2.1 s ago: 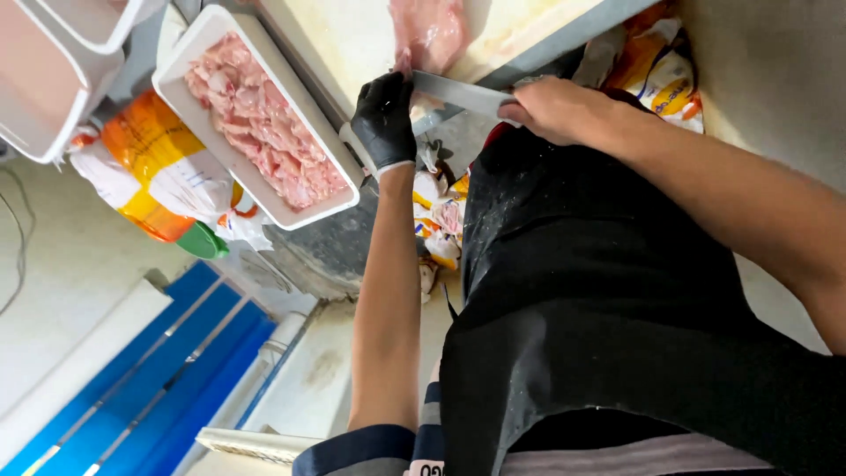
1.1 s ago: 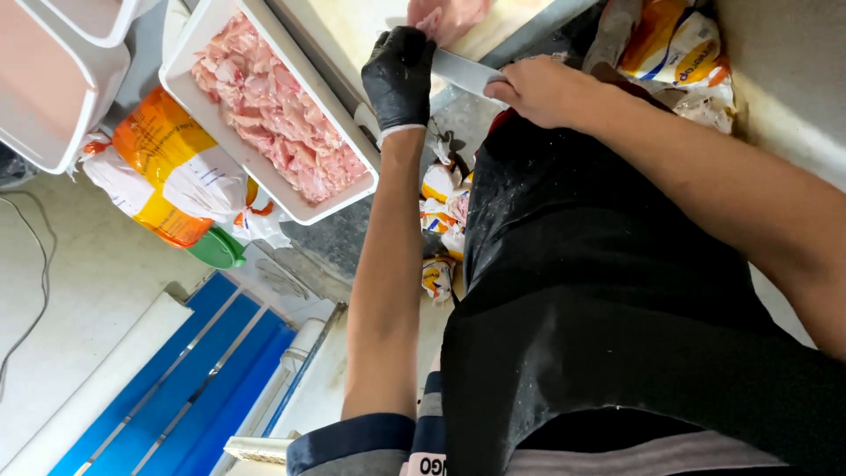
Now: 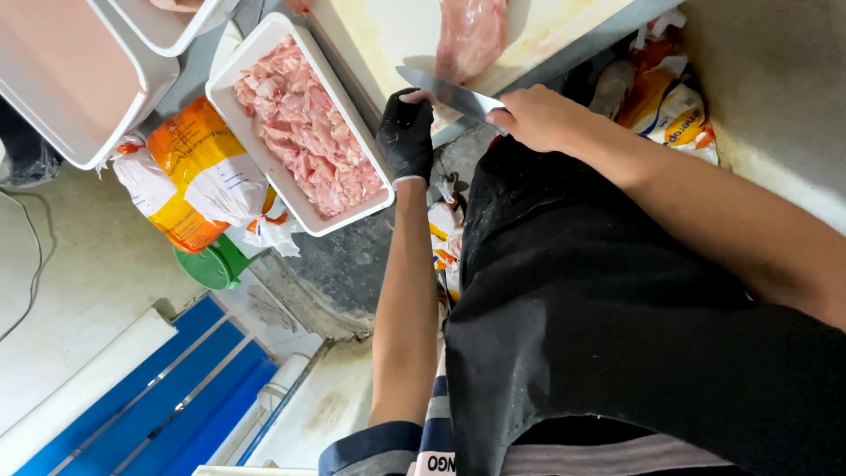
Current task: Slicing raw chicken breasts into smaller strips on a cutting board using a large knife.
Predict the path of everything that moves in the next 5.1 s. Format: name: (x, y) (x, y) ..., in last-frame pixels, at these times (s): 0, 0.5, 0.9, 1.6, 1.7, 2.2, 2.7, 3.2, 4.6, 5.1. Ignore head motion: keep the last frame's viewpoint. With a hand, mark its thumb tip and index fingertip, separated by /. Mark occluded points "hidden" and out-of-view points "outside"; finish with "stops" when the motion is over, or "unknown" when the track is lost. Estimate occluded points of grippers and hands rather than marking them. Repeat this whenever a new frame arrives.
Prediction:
large knife: (473, 103) (525, 125) (453, 102) (472, 114) (458, 103) (512, 131) (551, 103) (544, 97) (512, 114) (508, 117)
raw chicken breast: (471, 34) (465, 34) (465, 29) (465, 29) (465, 29) (465, 29) (465, 29) (464, 37) hidden (427, 63)
small chicken trimming strip: (416, 95) (407, 108) (409, 102) (427, 118) (433, 115) (388, 116) (387, 84) stops
left hand: (423, 93)/(421, 87) (402, 109)/(402, 106) (409, 98)/(407, 94) (416, 122)/(407, 116) (419, 121)/(411, 114) (377, 126)/(372, 119) (468, 92)/(453, 80) (445, 85)/(445, 78) (399, 117)/(396, 118) (397, 248)/(396, 247)
right hand: (492, 117)/(514, 131) (544, 127)/(574, 148) (472, 112)/(498, 128) (494, 125)/(516, 131) (482, 120)/(499, 120) (535, 143)/(549, 147) (573, 128)/(605, 144) (568, 116)/(593, 114) (537, 136)/(561, 137) (538, 139)/(569, 146)

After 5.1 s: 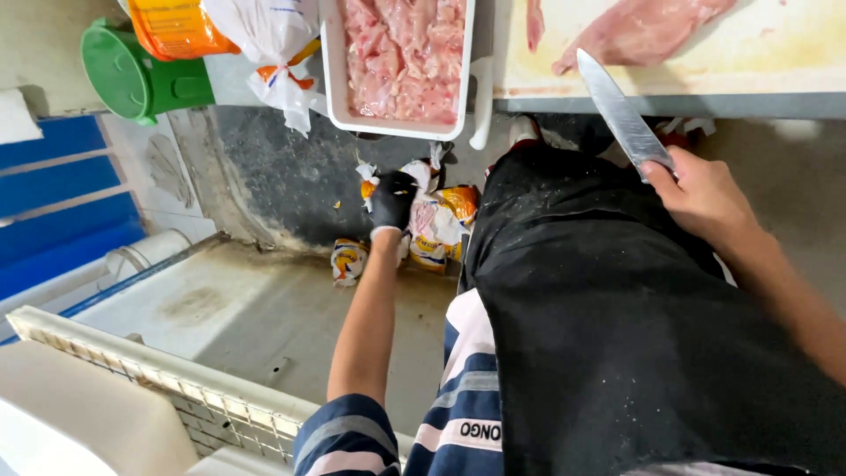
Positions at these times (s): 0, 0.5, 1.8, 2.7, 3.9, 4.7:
large knife: (632, 130) (637, 141) (589, 115) (572, 112) (625, 141) (494, 97)
left hand: (413, 187)/(414, 185) (348, 111)/(344, 101) (529, 67)/(521, 62) (532, 65)/(516, 63) (529, 60)/(534, 53) (368, 159)/(355, 146)
right hand: (650, 166)/(665, 188) (662, 170)/(685, 189) (610, 154)/(605, 103) (584, 148)/(584, 98) (647, 176)/(641, 125) (567, 128)/(514, 109)

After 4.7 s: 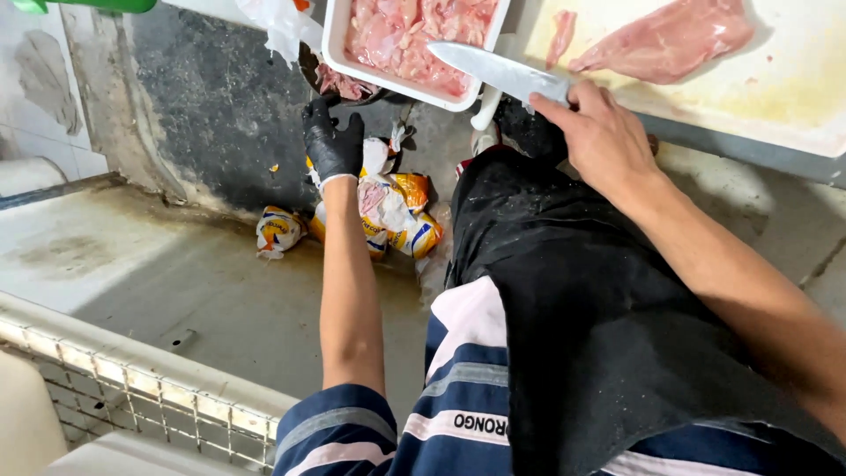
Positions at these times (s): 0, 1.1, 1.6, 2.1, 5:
large knife: (518, 81) (728, 161) (741, 143) (696, 145) (565, 156)
raw chicken breast: (671, 40) (671, 40) (697, 49) (691, 61) (730, 102)
left hand: (353, 117)/(341, 100) outside (676, 55)/(721, 33) (666, 76)/(719, 44) (630, 94)/(659, 54)
right hand: (583, 130)/(536, 98) (724, 212)/(724, 183) (729, 183)/(713, 202) (689, 176)/(669, 197) (559, 187)/(555, 196)

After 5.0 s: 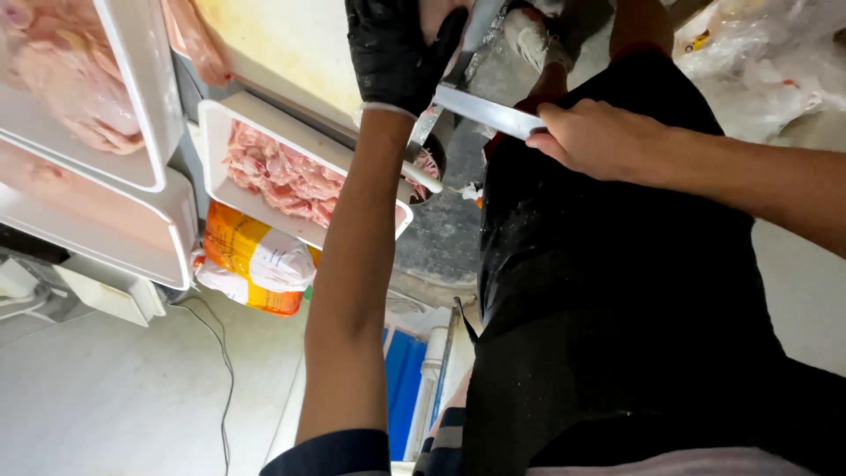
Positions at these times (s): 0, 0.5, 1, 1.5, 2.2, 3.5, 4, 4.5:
large knife: (500, 118) (507, 128) (431, 59) (508, 46) outside (504, 38) (490, 47) (479, 39)
raw chicken breast: (443, 19) (443, 19) (443, 19) (443, 19) outside (371, 27) stops
thin chicken slice: hidden (349, 11) (314, 16) outside outside stops
left hand: (453, 7)/outside outside (301, 22)/outside unknown
right hand: (531, 144)/(549, 137) (549, 142)/(566, 143) (467, 101)/(486, 110) (541, 94)/(563, 108) (478, 23)/(507, 40) (518, 72)/(542, 58) (498, 76)/(517, 72) (477, 64)/(496, 42)

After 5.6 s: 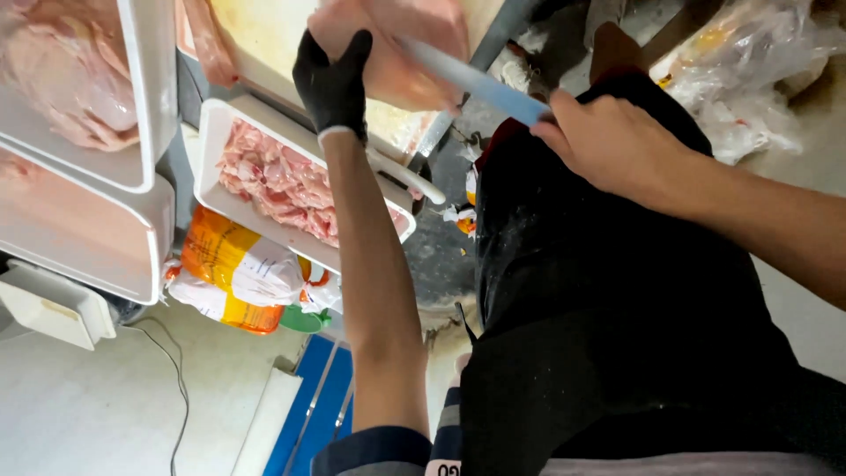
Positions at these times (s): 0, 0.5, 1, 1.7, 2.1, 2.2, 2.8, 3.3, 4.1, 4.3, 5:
large knife: (500, 95) (464, 83) (493, 114) (526, 76) (518, 11) (506, 1) (510, 19) (479, 8) (485, 51) (493, 59) (495, 87)
thin chicken slice: (377, 59) (367, 72) (346, 77) outside outside stops
left hand: (364, 41)/(340, 22) (343, 44)/(333, 48) (309, 65)/(291, 61) outside (451, 9)/outside (456, 8)/outside (458, 14)/outside (453, 26)/(374, 8) (436, 43)/(378, 28) (444, 42)/(382, 26) (395, 34)/(387, 39)
right hand: (534, 136)/(560, 126) (496, 113)/(519, 102) (524, 147)/(544, 142) (562, 118)/(581, 120) (549, 61)/(557, 57) (540, 52)/(551, 55) (529, 60)/(552, 56) (473, 35)/(495, 28) (486, 73)/(512, 63) (495, 82)/(518, 71) (527, 115)/(551, 99)

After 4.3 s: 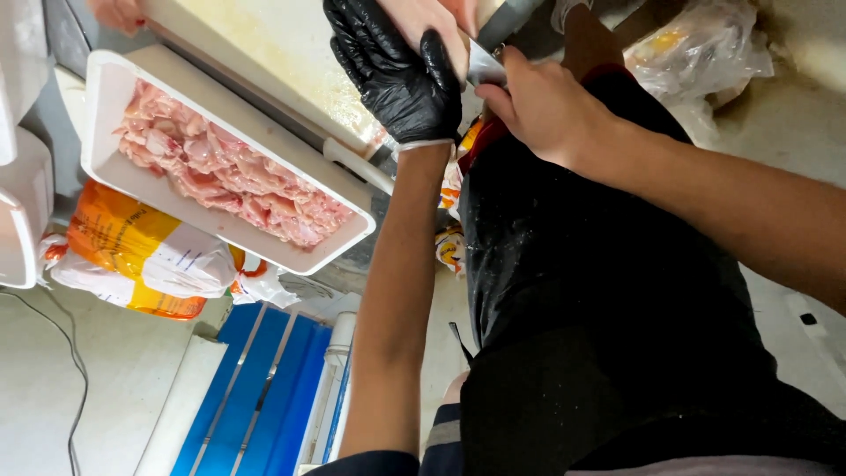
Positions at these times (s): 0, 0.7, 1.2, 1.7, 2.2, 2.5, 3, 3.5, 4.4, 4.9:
large knife: (484, 65) (482, 97) (440, 55) (513, 118) (530, 90) (577, 26) (596, 11) (577, 6) (529, 5) (522, 42)
raw chicken breast: (439, 21) (439, 21) (439, 21) (439, 21) (439, 21) (438, 26) outside stops
thin chicken slice: hidden (369, 47) (358, 57) (328, 59) outside outside stops
left hand: (431, 34)/(358, 3) (378, 24)/(366, 24) (369, 36)/(353, 45) (305, 42)/(300, 63) outside (415, 24)/outside (420, 8)/outside outside outside outside
right hand: (484, 93)/(508, 83) (512, 133)/(539, 118) (472, 101)/(498, 96) (547, 157)/(572, 147) (569, 138)/(587, 136) (591, 98)/(622, 90) (615, 79)/(626, 61) (603, 68)/(631, 62) (526, 52)/(552, 33) (518, 76)/(540, 60)

